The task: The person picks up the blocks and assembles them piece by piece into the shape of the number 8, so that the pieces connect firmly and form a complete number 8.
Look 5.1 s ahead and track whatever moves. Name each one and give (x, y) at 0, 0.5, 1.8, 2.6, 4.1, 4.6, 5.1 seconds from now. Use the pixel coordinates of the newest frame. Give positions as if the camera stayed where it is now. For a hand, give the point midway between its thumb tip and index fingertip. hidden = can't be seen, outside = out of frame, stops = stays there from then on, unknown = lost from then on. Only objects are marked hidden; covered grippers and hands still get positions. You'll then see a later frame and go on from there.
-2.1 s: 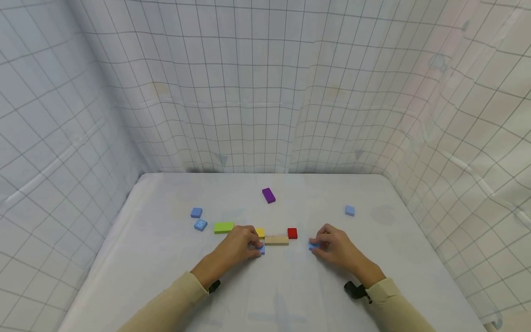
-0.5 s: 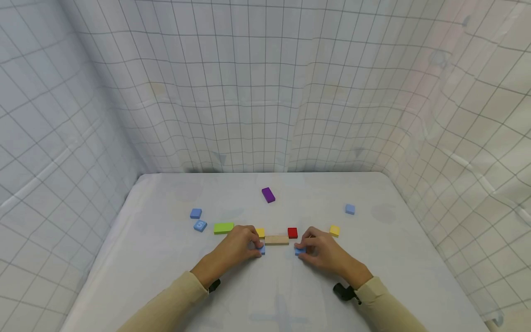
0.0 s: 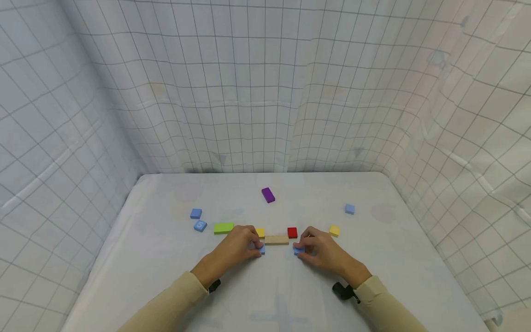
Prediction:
left hand: (252, 253) (252, 252) (252, 252) (253, 252) (254, 250) (252, 245) (237, 232)

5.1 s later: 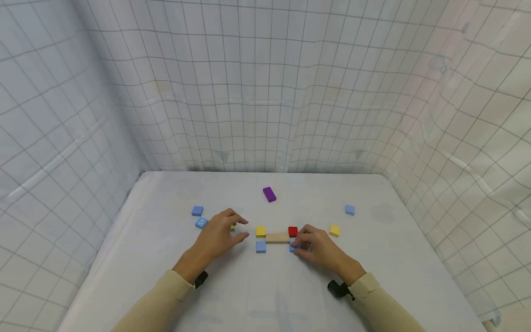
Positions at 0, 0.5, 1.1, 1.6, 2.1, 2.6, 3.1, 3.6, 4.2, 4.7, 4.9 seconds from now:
light blue square block: (201, 222) (201, 222) (202, 223) (202, 225) (208, 232) (220, 241) (235, 248) (247, 257) (259, 262) stops
left hand: (239, 230) (211, 222) (196, 226) (196, 228) (201, 237) (213, 243) (227, 251) (239, 261) (249, 265) stops

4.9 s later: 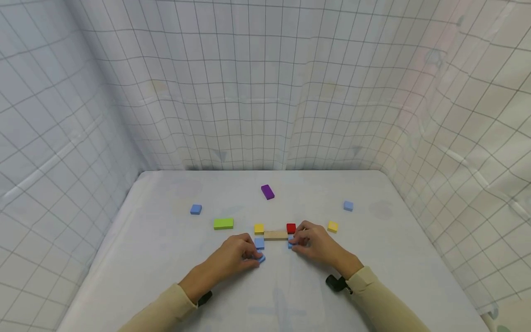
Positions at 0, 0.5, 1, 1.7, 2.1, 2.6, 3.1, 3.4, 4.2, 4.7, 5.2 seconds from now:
yellow square block: (333, 226) (333, 226) (333, 226) (333, 226) (333, 226) (333, 226) (333, 226) (333, 226) (332, 227) (332, 228) (324, 236)
right hand: (284, 247) (284, 247) (283, 247) (284, 247) (284, 247) (285, 245) (302, 234) (315, 230) (325, 230) (324, 231) (317, 239)

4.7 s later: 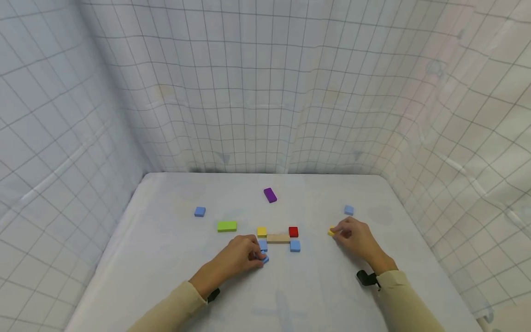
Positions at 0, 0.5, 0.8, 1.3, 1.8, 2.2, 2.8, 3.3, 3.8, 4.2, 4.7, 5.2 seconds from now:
yellow square block: (333, 231) (325, 240) (321, 245) (313, 252) (306, 260) (300, 260) (296, 258) stops
right hand: (325, 234) (318, 242) (313, 248) (306, 257) (299, 263) (294, 264) (289, 262) (289, 260) (289, 260) (288, 260) (289, 260) (290, 247)

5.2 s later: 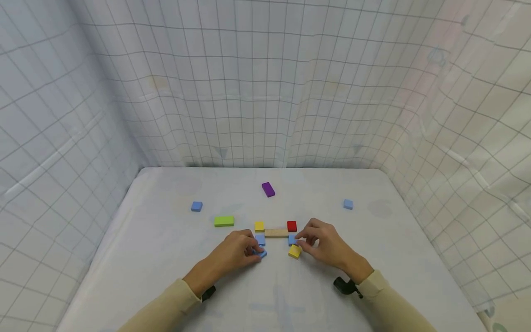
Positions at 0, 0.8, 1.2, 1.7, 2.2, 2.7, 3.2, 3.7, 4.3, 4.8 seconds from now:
purple rectangular block: (268, 189) (268, 189) (268, 189) (268, 190) (271, 193) (277, 197) (288, 202) (299, 209) (309, 218) (314, 227)
right hand: (289, 243) (272, 203) (264, 193) (258, 195) (263, 198) (270, 201) (282, 206) (293, 214) (302, 223) (309, 233)

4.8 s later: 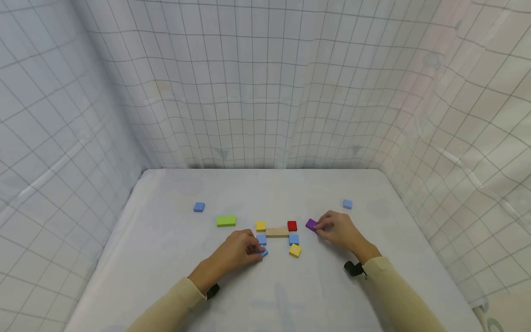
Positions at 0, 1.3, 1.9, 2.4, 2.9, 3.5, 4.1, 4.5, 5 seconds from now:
purple rectangular block: (314, 226) (317, 251) (312, 262) (303, 267) (290, 268) (281, 265) (277, 260) stops
right hand: (308, 232) (313, 257) (307, 267) (298, 272) (286, 274) (276, 269) (272, 263) stops

